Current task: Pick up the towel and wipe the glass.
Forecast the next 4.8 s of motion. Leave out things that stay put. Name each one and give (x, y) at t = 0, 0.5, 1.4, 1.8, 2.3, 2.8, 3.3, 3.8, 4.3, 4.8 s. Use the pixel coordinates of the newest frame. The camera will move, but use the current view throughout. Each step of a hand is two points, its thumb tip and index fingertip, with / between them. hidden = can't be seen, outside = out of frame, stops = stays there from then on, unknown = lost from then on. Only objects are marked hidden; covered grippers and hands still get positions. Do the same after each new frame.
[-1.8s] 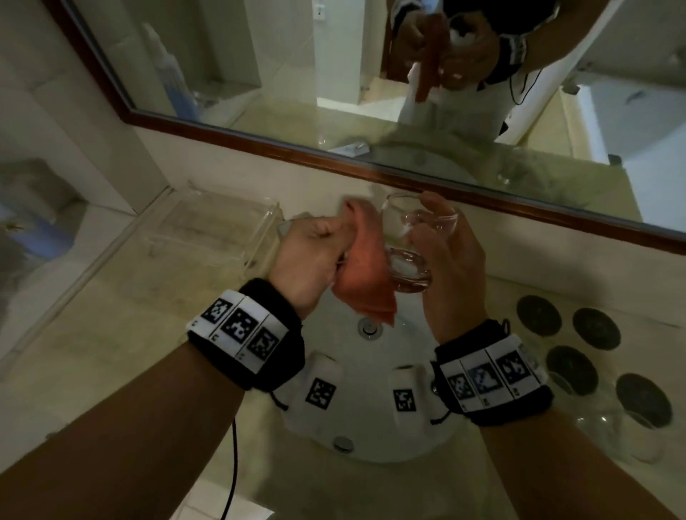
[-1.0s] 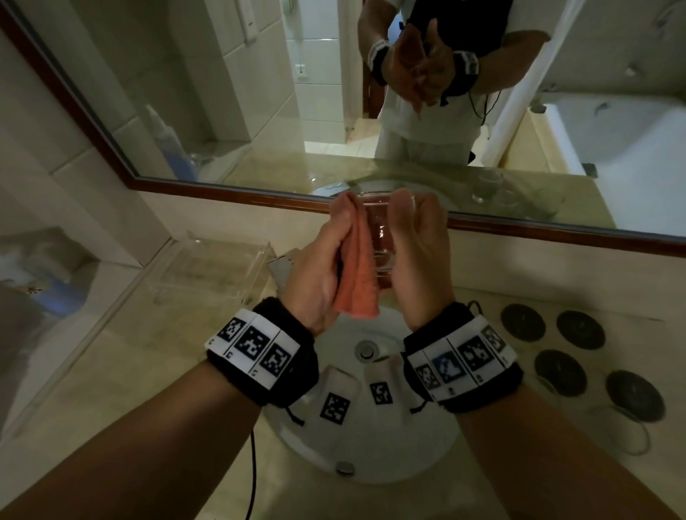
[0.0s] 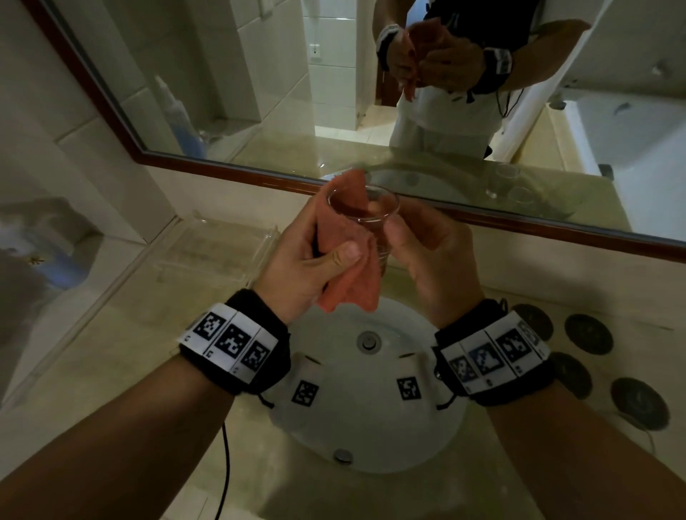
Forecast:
orange-red towel: (348, 244) (336, 230) (332, 240) (334, 241) (333, 243) (340, 239) (344, 250) (320, 260) (316, 265) (322, 270)
clear drinking glass: (363, 227) (354, 215) (353, 222) (356, 220) (355, 220) (363, 212) (368, 222) (356, 230) stops
left hand: (370, 237)/(355, 189) (364, 224)/(345, 179) (348, 232)/(346, 190) (349, 231)/(346, 190) (347, 231)/(344, 191) (355, 222)/(356, 197) (362, 224)/(373, 207) (304, 201)/(374, 217) (351, 220)/(380, 219) (343, 218)/(381, 229)
right hand: (388, 217)/(379, 201) (364, 232)/(369, 205) (373, 230)/(371, 202) (368, 233)/(372, 197) (357, 240)/(367, 194) (369, 232)/(375, 184) (359, 262)/(373, 199) (340, 263)/(371, 200) (332, 269)/(365, 202) (335, 266)/(372, 204)

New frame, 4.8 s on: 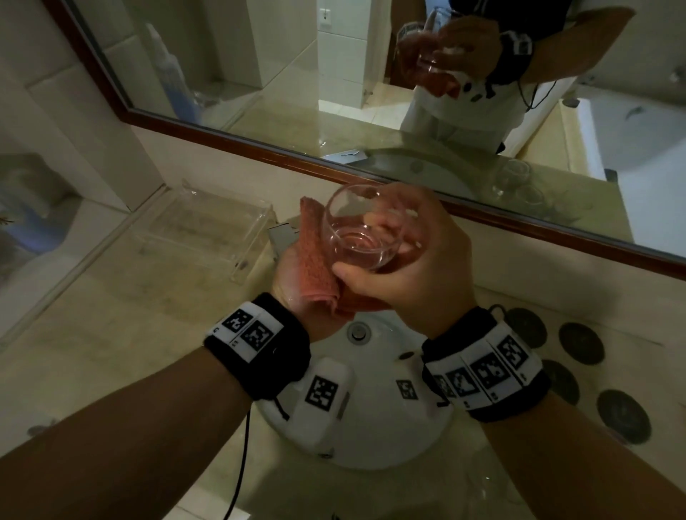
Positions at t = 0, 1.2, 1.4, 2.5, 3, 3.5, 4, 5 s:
orange-red towel: (322, 266) (343, 273) (335, 261) (334, 265) (330, 274) (338, 268) (337, 265) (332, 274)
clear drinking glass: (362, 228) (368, 244) (363, 244) (362, 244) (358, 244) (364, 250) stops
left hand: (350, 209)/(391, 225) (355, 248)/(365, 255) (345, 237)/(351, 242) (340, 233)/(352, 239) (347, 262)/(357, 252) (360, 273)/(370, 268) (356, 272)/(366, 252) (352, 262)/(350, 266)
right hand: (337, 263)/(384, 196) (347, 269)/(370, 205) (383, 221)/(373, 244) (365, 284)/(374, 230) (363, 277)/(379, 236) (375, 232)/(369, 241) (395, 225)/(361, 250) (360, 281)/(381, 231)

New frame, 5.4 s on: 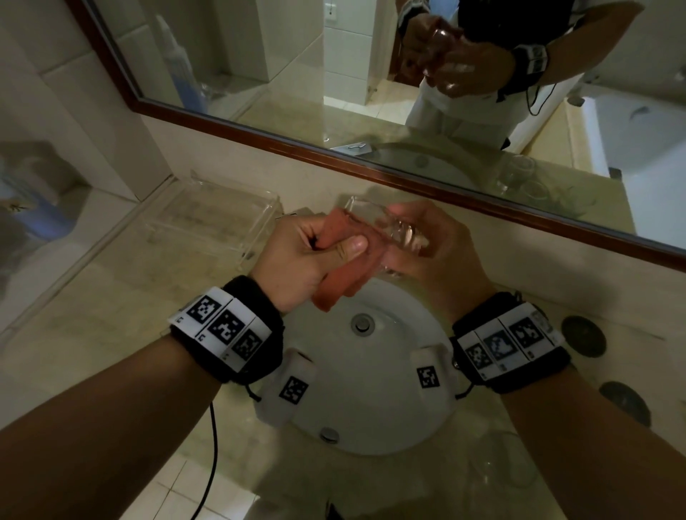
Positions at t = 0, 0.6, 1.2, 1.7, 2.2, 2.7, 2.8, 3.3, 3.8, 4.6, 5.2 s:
orange-red towel: (345, 257) (349, 263) (379, 261) (406, 264) (390, 266) (451, 276) (463, 278) (487, 287) (496, 300) (455, 276) (370, 255)
clear drinking glass: (379, 233) (382, 242) (449, 260) (550, 295) (529, 307) (532, 311) (531, 311) (537, 306) (546, 309) stops
clear drinking glass: hidden hidden hidden (529, 394) (529, 394) (529, 394) (529, 394) (529, 394) (518, 358) (498, 287) (445, 249)
left hand: (364, 240)/(367, 244) (370, 241)/(367, 252) (399, 227)/(404, 246) (409, 226)/(422, 237) (383, 235)/(402, 243) (450, 249)/(467, 260) (469, 247)/(477, 263) (498, 253)/(499, 273) (507, 268)/(510, 284) (453, 236)/(469, 252) (341, 221)/(385, 258)
right hand: (378, 250)/(387, 221) (388, 242)/(387, 238) (437, 289)/(465, 236) (525, 302)/(548, 278) (520, 310)/(536, 292) (531, 313)/(543, 301) (527, 314)/(541, 300) (514, 314)/(539, 295) (502, 407)/(509, 373) (479, 297)/(502, 256) (443, 253)/(470, 201)

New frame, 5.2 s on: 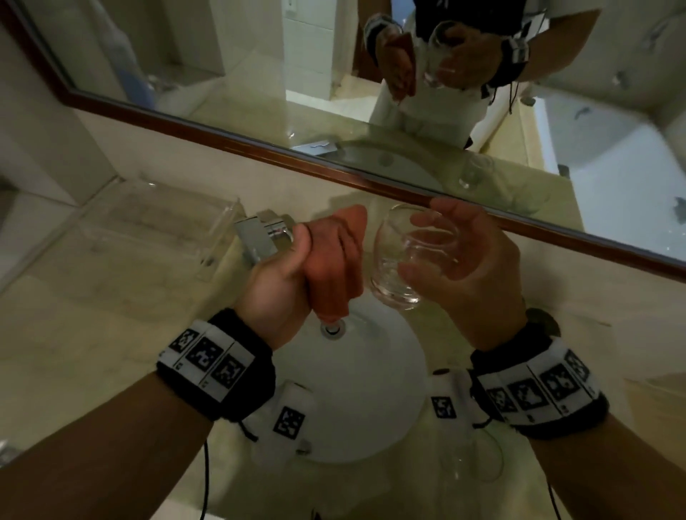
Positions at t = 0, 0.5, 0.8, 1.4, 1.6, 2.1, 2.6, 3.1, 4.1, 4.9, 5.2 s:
orange-red towel: (334, 263) (309, 260) (300, 263) (303, 257) (307, 259) (305, 258) (310, 257) (309, 255) (332, 255) (345, 243) (347, 252)
clear drinking glass: (409, 257) (380, 225) (344, 250) (339, 242) (339, 239) (342, 238) (344, 230) (342, 227) (368, 234) (375, 218) (385, 230)
left hand: (302, 228)/(350, 265) (281, 220)/(336, 259) (284, 217)/(336, 230) (273, 247)/(325, 228) (319, 247)/(327, 208) (306, 238)/(325, 206) (321, 246)/(334, 210) (325, 244)/(336, 209) (338, 251)/(356, 212) (360, 234)/(368, 203) (357, 255)/(371, 212)
right hand: (407, 263)/(433, 207) (353, 246)/(402, 180) (331, 274)/(367, 193) (352, 242)/(369, 214) (357, 247)/(368, 216) (356, 246)/(365, 207) (348, 238)/(366, 200) (342, 251)/(371, 210) (396, 238)/(392, 189) (397, 236)/(410, 192) (390, 253)/(413, 193)

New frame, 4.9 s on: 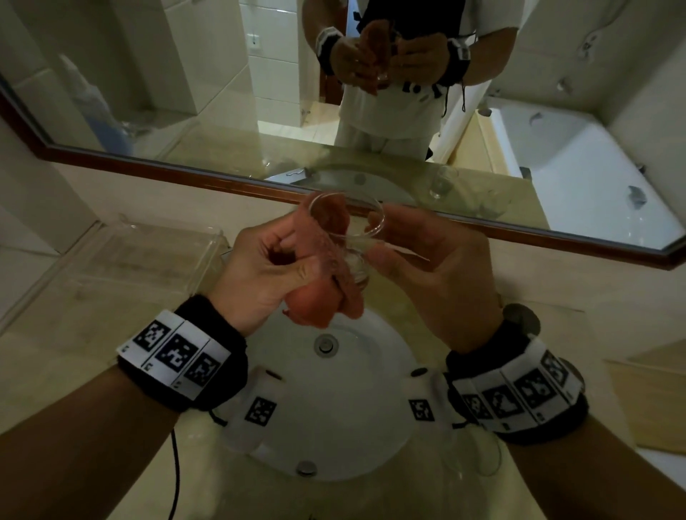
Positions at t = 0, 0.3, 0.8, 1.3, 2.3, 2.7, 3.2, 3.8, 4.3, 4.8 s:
orange-red towel: (323, 264) (326, 272) (324, 261) (322, 270) (309, 268) (303, 271) (292, 265) (292, 265) (316, 265) (329, 273)
clear drinking glass: (347, 239) (358, 248) (354, 235) (352, 243) (353, 241) (349, 234) (345, 230) (350, 239) (357, 247) (357, 252)
left hand: (335, 255)/(340, 226) (336, 274)/(344, 234) (340, 263)/(335, 224) (331, 269)/(339, 225) (307, 220)/(354, 231) (312, 229)/(350, 233) (305, 221)/(342, 228) (306, 214)/(345, 228) (291, 217)/(348, 224) (348, 264)/(363, 275)
right hand: (368, 253)/(375, 212) (363, 269)/(377, 214) (355, 260)/(371, 205) (375, 253)/(370, 211) (338, 263)/(372, 189) (334, 261)/(378, 183) (329, 253)/(371, 178) (330, 262)/(374, 190) (326, 268)/(365, 195) (328, 284)/(346, 203)

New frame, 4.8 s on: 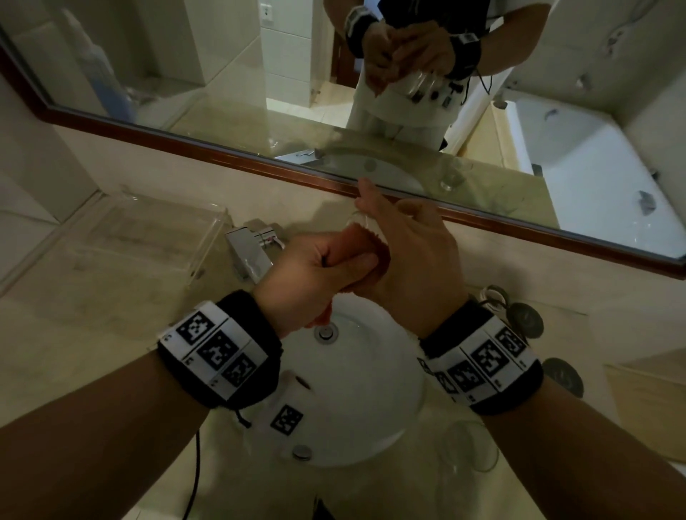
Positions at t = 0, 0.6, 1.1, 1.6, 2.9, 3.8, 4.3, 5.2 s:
orange-red towel: (345, 261) (326, 258) (328, 263) (325, 260) (332, 268) (343, 285) (377, 292) (522, 288)
clear drinking glass: (375, 241) (365, 236) (359, 244) (359, 239) (366, 245) (373, 263) (416, 271) (589, 297)
left hand: (365, 253)/(382, 266) (340, 226)/(355, 236) (348, 233)/(357, 246) (341, 222)/(354, 238) (345, 225)/(356, 243) (364, 244)/(370, 261) (394, 247)/(399, 263) (543, 259)/(530, 270)
right hand: (342, 272)/(367, 188) (380, 226)/(377, 222) (358, 276)/(370, 222) (361, 273)/(368, 224) (359, 290)/(373, 231) (393, 241)/(382, 263) (412, 312)/(430, 251) (567, 303)/(598, 280)

